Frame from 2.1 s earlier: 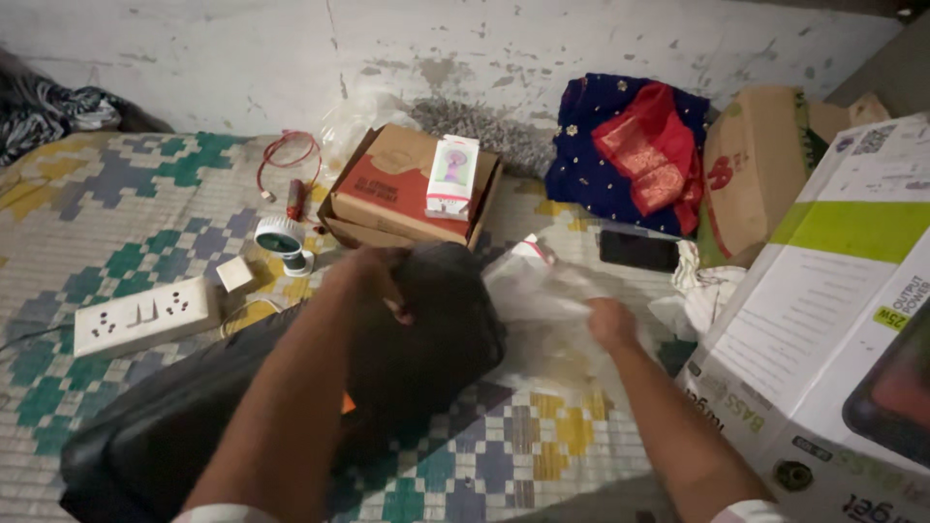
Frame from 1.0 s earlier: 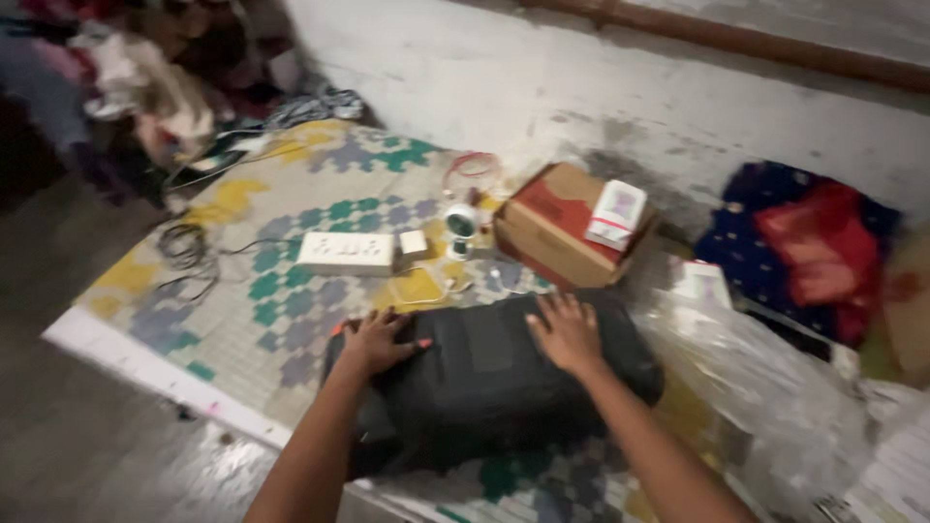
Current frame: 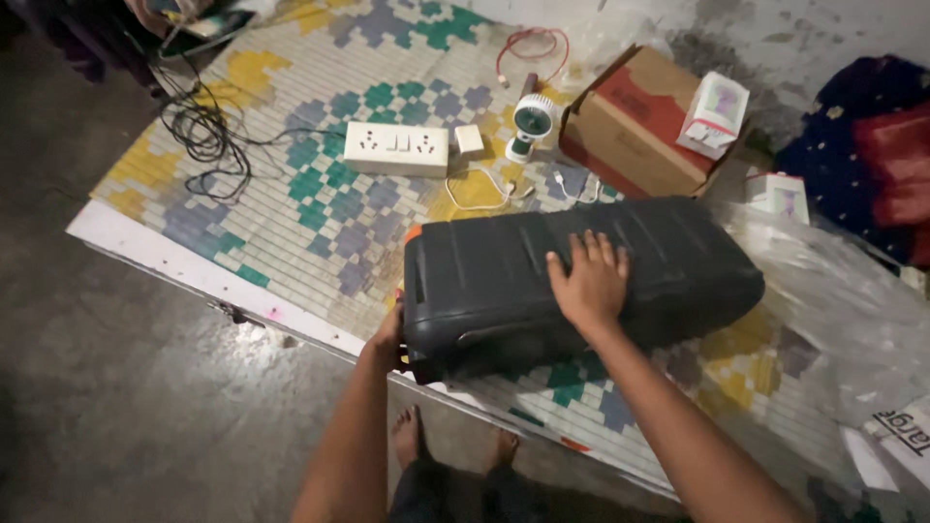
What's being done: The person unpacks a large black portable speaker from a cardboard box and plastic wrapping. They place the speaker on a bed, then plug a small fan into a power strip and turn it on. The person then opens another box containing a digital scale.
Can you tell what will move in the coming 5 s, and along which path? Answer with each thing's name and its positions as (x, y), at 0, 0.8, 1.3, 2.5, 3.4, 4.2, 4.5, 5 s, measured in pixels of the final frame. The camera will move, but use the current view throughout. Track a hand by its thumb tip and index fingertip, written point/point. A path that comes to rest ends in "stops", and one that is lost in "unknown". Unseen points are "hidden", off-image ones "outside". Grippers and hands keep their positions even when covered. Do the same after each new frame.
large black speaker with orange handle: (574, 288) (581, 274) (573, 158) (551, 120) (553, 95) (525, 109) (426, 119) (351, 197)
left hand: (396, 293)/(425, 321) (411, 275)/(438, 302) (502, 3)/(463, 51) outside outside outside outside (169, 63)/(182, 35)
right hand: (555, 258)/(578, 237) (554, 249)/(572, 255) (696, 137)/(681, 143) outside outside outside (439, 21)/outside (172, 250)/(139, 188)

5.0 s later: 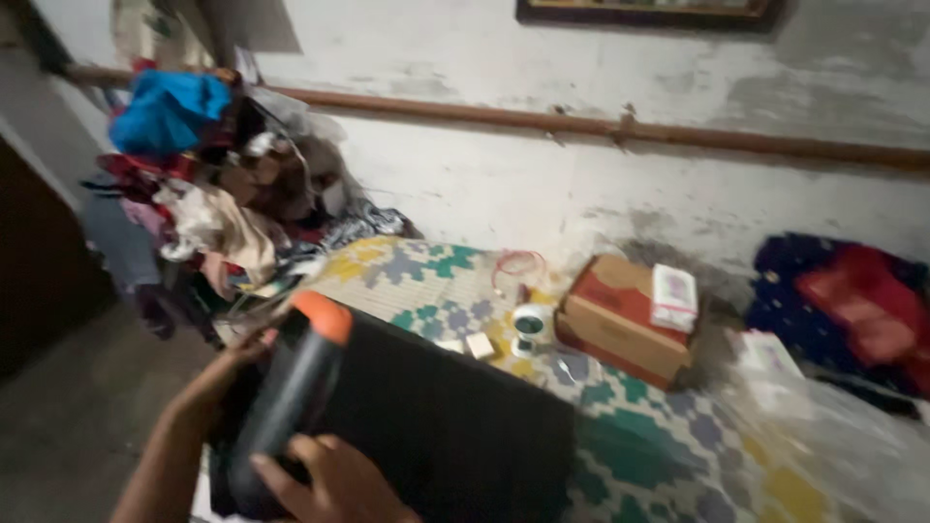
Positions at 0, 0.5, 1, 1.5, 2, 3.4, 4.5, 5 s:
large black speaker with orange handle: (407, 429) (421, 420) (442, 416) (524, 390) (566, 342) (681, 384) (532, 429) (543, 417)
left hand: (273, 347)/(281, 324) (335, 319)/(344, 296) (402, 286)/(408, 258) (503, 263)/(486, 230) (515, 259)/(507, 238) (501, 445)/(508, 452) (396, 385)/(385, 399) (445, 350)/(441, 343)
right hand: (278, 508)/(263, 458) (336, 475)/(343, 419) (443, 296)/(465, 288) (597, 250)/(596, 240) (637, 260)/(631, 252) (857, 296)/(887, 345) (674, 317)/(684, 341) (626, 318)/(622, 319)

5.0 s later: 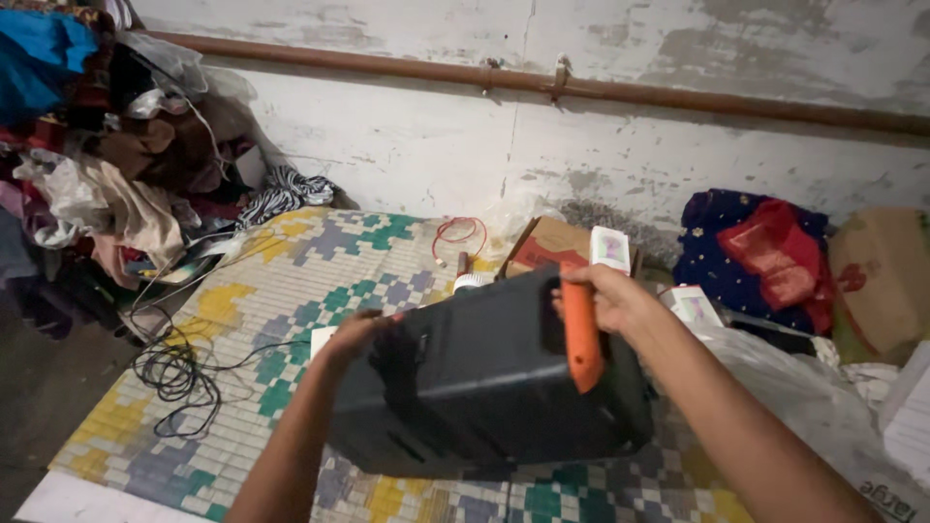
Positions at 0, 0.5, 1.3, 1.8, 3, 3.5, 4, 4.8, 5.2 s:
large black speaker with orange handle: (487, 381) (463, 376) (378, 347) (327, 189) (328, 166) (309, 160) stops
left hand: (384, 320)/(381, 312) (474, 300)/(444, 266) (291, 257)/(306, 241) (251, 66)/(268, 60) (310, 106)/(314, 89) (292, 146)/(283, 78) (295, 134)/(271, 74) stops
right hand: (565, 278)/(562, 279) (457, 223)/(450, 226) (360, 240)/(342, 231) (327, 76)/(309, 59) (318, 83)/(324, 81) (309, 107)/(307, 89) (310, 88)/(322, 86) (320, 89)/(335, 88) (321, 84)/(336, 91)

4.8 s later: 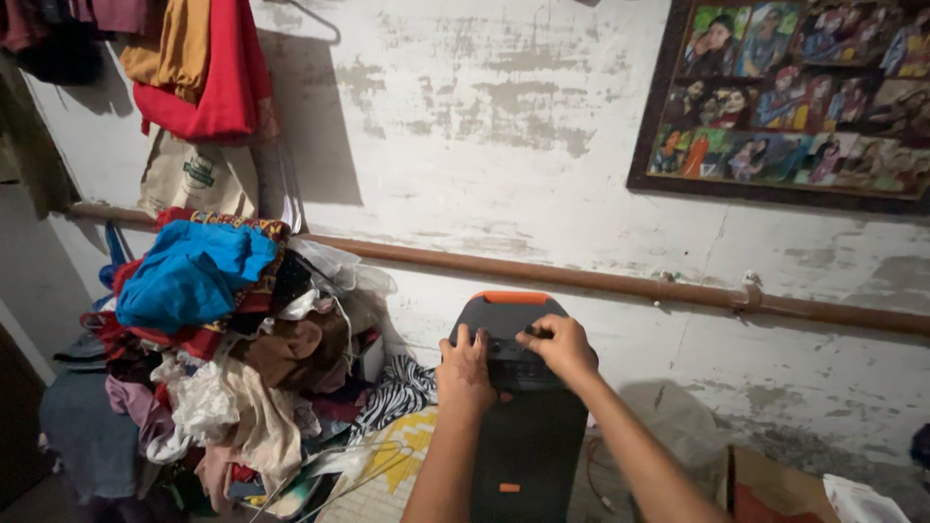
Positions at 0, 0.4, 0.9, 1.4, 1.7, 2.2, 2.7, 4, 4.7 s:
left hand: (507, 403)/(479, 329) (510, 402)/(480, 329) (508, 404)/(480, 329) (506, 405)/(476, 332) (505, 404)/(482, 337) (508, 406)/(481, 333) (508, 408)/(479, 332) (464, 395)/(465, 334) (497, 380)/(474, 327)
right hand: (519, 340)/(532, 337) (522, 337)/(536, 342) (526, 338)/(535, 337) (513, 341)/(520, 323) (494, 362)/(502, 340) (547, 327)/(541, 325) (527, 349)/(532, 344) (537, 340)/(534, 345) (546, 332)/(544, 334)

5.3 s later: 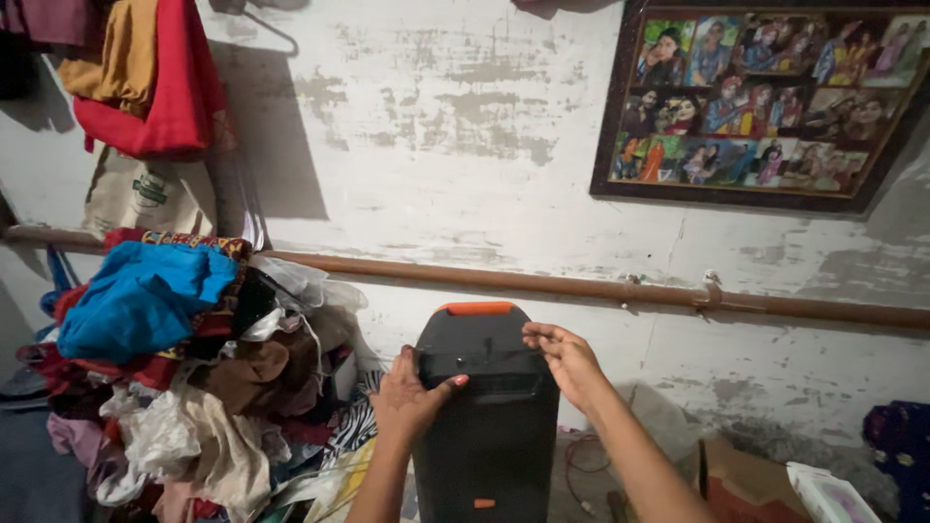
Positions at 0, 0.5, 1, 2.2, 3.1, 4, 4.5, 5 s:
large black speaker with orange handle: (485, 433) (440, 441) (438, 444) (487, 441) stops
left hand: (463, 378)/(402, 342) (380, 399)/(325, 365) (377, 403)/(327, 366) (528, 472)/(553, 416) outside/(628, 483) outside outside outside
right hand: (542, 338)/(529, 328) (467, 360)/(458, 346) (469, 379)/(461, 350) (756, 492)/(741, 442) (839, 518)/(819, 473) outside outside outside

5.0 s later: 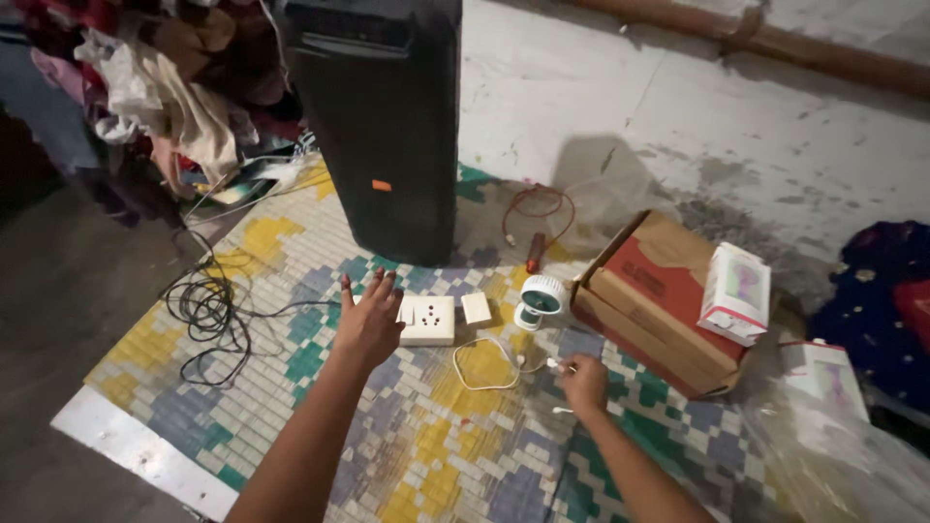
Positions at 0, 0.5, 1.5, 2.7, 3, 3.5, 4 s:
short white USB cable: (564, 384) (565, 364) (604, 384) stops
white charger adapter: (475, 308) (475, 308) (475, 308) (445, 317) (441, 317) (434, 322) (443, 325)
left hand: (400, 325)/(397, 291) (404, 323)/(407, 289) (355, 338)/(360, 306) (368, 353)/(374, 307) (371, 352)/(371, 306) (373, 350)/(378, 308) (374, 355)/(380, 309)
right hand: (565, 368)/(564, 363) (560, 366)/(556, 359) (499, 356)/(506, 343) (450, 297)/(459, 312) (449, 296)/(459, 314) (430, 307)/(447, 318) (445, 313)/(456, 325)

